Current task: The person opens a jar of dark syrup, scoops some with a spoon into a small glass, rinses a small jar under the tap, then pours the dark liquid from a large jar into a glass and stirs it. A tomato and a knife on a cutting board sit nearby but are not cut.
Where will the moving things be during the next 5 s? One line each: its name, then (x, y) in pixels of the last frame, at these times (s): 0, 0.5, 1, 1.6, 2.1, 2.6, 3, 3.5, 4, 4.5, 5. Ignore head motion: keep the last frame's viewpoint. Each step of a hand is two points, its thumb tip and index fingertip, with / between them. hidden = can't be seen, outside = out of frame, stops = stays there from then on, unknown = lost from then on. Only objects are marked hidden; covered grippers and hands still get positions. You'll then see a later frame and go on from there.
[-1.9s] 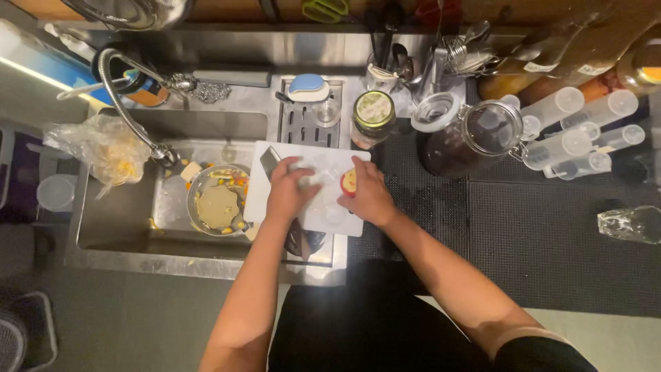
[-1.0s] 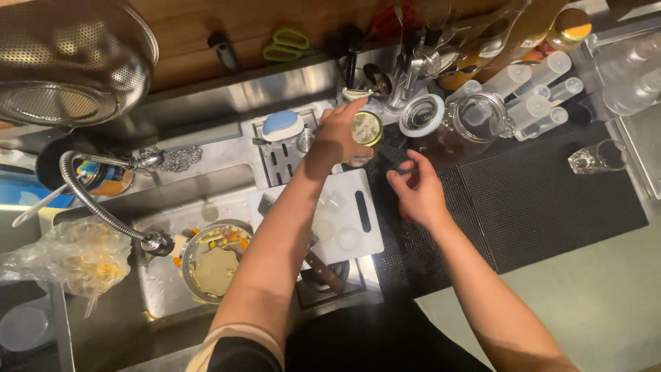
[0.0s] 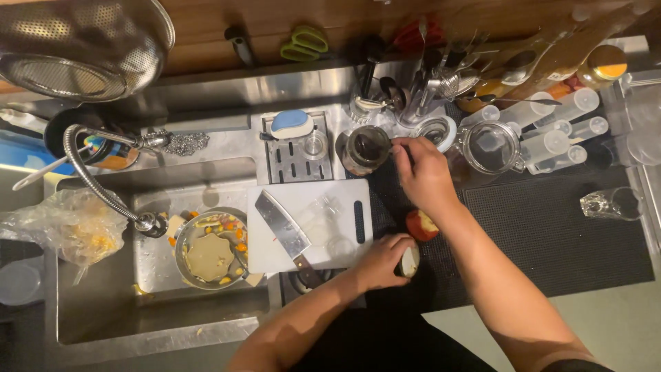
glass syrup jar: (365, 151) (365, 151) (365, 151) (365, 151) (371, 146) (338, 187) (305, 234) (290, 257) (292, 267) (289, 250) (295, 226)
long black measuring spoon: (387, 151) (387, 153) (387, 147) (388, 147) (398, 152) (372, 214) (328, 265) (303, 308) (327, 282) (338, 252) (355, 224)
left hand: (407, 283)/(414, 243) (371, 230)/(366, 220) (320, 204)/(319, 199) (330, 212)/(322, 204) (385, 169)/(362, 128) (344, 196)/(316, 162) (303, 252)/(269, 214) (284, 294)/(258, 236) (276, 296)/(264, 245) (284, 288)/(263, 230) (299, 260)/(263, 202)
right hand: (397, 148)/(396, 142) (389, 152)/(391, 146) (378, 214)/(393, 194) (392, 143)/(389, 147) (412, 154)/(409, 143) (417, 228)/(407, 216) (350, 304)/(333, 282) (336, 350)/(321, 329) (338, 290)/(328, 283) (390, 245)/(370, 250) (410, 219)/(391, 223)

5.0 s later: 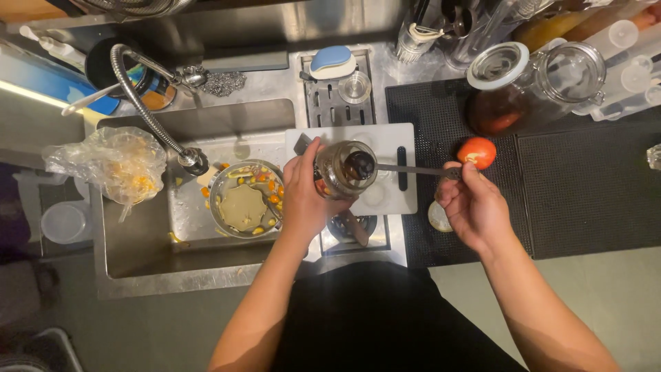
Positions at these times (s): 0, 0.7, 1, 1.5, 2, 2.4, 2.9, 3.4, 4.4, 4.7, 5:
glass syrup jar: (343, 170) (318, 152) (311, 161) (309, 166) (309, 165) (319, 150) (328, 139) (339, 162) (347, 162) (341, 157) (349, 146)
long black measuring spoon: (407, 169) (412, 151) (405, 153) (387, 167) (398, 154) (415, 151) (416, 143) (367, 185) (385, 171) (393, 160) (407, 149)
left hand: (351, 202)/(319, 140) (328, 182)/(291, 124) (326, 188)/(282, 133) (322, 197)/(278, 139) (316, 193)/(280, 138) (316, 176)/(298, 123) (324, 165)/(311, 112) (342, 190)/(322, 121) (337, 198)/(327, 120) (341, 191)/(311, 117) (352, 180)/(319, 110)
right hand: (470, 162)/(449, 167) (464, 149)/(445, 151) (448, 154)/(433, 154) (407, 191)/(402, 178) (432, 169)/(424, 163) (465, 157)/(448, 155) (472, 148)/(455, 147) (399, 205)/(391, 188) (431, 159)/(409, 167) (453, 151)/(431, 157) (467, 144)/(448, 147)

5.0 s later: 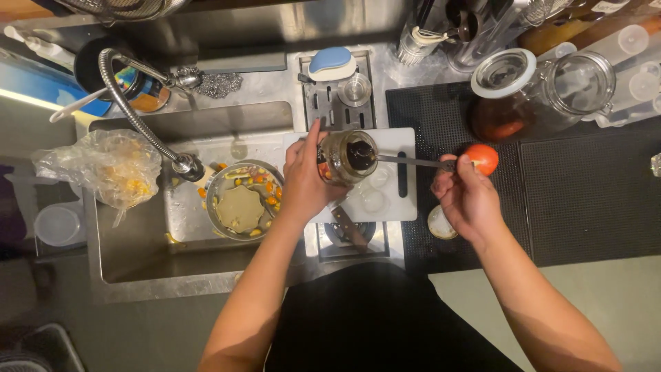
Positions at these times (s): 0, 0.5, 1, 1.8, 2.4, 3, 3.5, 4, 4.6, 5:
glass syrup jar: (345, 158) (328, 166) (322, 168) (312, 168) (311, 163) (320, 152) (367, 136) (423, 99) (432, 84) (429, 84)
long black measuring spoon: (404, 160) (413, 157) (404, 160) (388, 174) (414, 155) (423, 151) (400, 141) (461, 73) stops
left hand: (348, 192)/(315, 121) (329, 197)/(299, 132) (328, 198)/(291, 137) (325, 199)/(275, 143) (319, 196)/(273, 139) (319, 185)/(293, 123) (362, 170)/(350, 111) (427, 134)/(418, 74) (421, 124)/(411, 55) (325, 168)/(334, 137)
right hand: (465, 157)/(446, 159) (468, 154)/(449, 156) (441, 162)/(428, 161) (413, 200)/(408, 190) (464, 162)/(448, 158) (474, 163)/(457, 161) (404, 154)/(407, 128) (457, 204)/(464, 182) (412, 175)/(413, 165) (404, 163)/(402, 155)

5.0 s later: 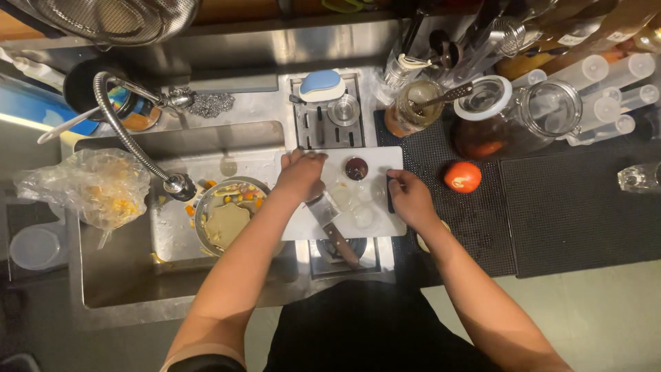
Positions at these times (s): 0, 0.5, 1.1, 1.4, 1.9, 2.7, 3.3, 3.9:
left hand: (316, 187)/(324, 158) (322, 172)/(327, 148) (360, 171)/(358, 153) (360, 172)/(358, 157) (359, 182)/(357, 158) (360, 183)/(357, 157) (351, 174)/(357, 160) (352, 174)/(356, 159)
right hand: (392, 181)/(390, 174) (388, 177)/(385, 170) (372, 169)/(370, 168) (368, 169)/(369, 169) (367, 171)/(369, 169) (369, 170)/(370, 167) (363, 166)/(369, 164) (362, 164)/(369, 164)

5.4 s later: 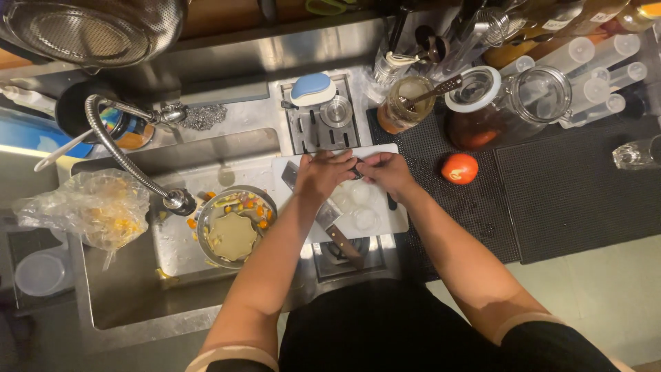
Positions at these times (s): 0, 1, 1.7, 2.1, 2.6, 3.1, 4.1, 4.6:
small clear sauce cup: (355, 169) (357, 169) (352, 211) (350, 229) (344, 227) (305, 222) (158, 267) (139, 272)
small clear cup lid: (355, 167) (357, 167) (352, 209) (350, 227) (344, 225) (304, 220) (158, 266) (139, 271)
left hand: (350, 177)/(353, 161) (349, 167)/(348, 163) (350, 212)/(336, 190) (349, 231)/(337, 208) (342, 230)/(332, 205) (301, 221)/(294, 199) (148, 269)/(156, 251) (132, 274)/(143, 254)
right hand: (359, 166)/(365, 165) (360, 168)/(365, 166) (366, 206)/(367, 202) (366, 222)/(365, 222) (356, 217)/(353, 212) (307, 211)/(309, 208) (162, 260)/(171, 253) (145, 261)/(150, 259)

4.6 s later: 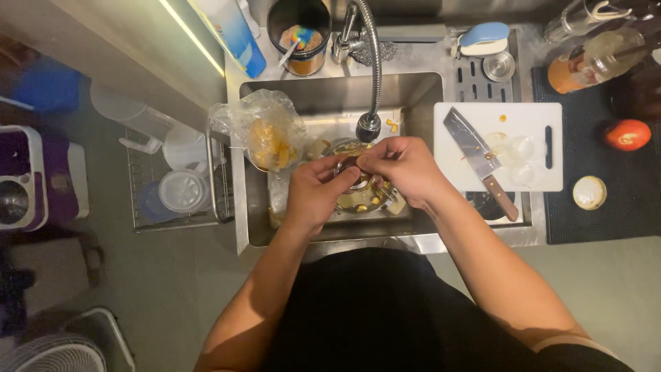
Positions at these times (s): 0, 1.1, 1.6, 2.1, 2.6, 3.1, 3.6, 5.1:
small clear sauce cup: (353, 174) (370, 164) (373, 168) (376, 171) (375, 171) (369, 164) (369, 172) (371, 169)
small clear cup lid: (353, 173) (370, 163) (373, 167) (376, 170) (375, 170) (369, 162) (370, 171) (371, 168)
left hand: (354, 171)/(355, 157) (371, 163)/(366, 149) (374, 167)/(372, 151) (377, 172)/(375, 154) (377, 169)/(376, 157) (370, 162)/(364, 142) (370, 163)/(371, 151) (370, 162)/(369, 152)
right hand: (362, 163)/(363, 163) (390, 171)/(390, 167) (385, 159)/(386, 161) (383, 159)/(381, 156) (381, 160)/(383, 159) (389, 157)/(384, 151) (386, 172)/(385, 161) (388, 176)/(391, 168)

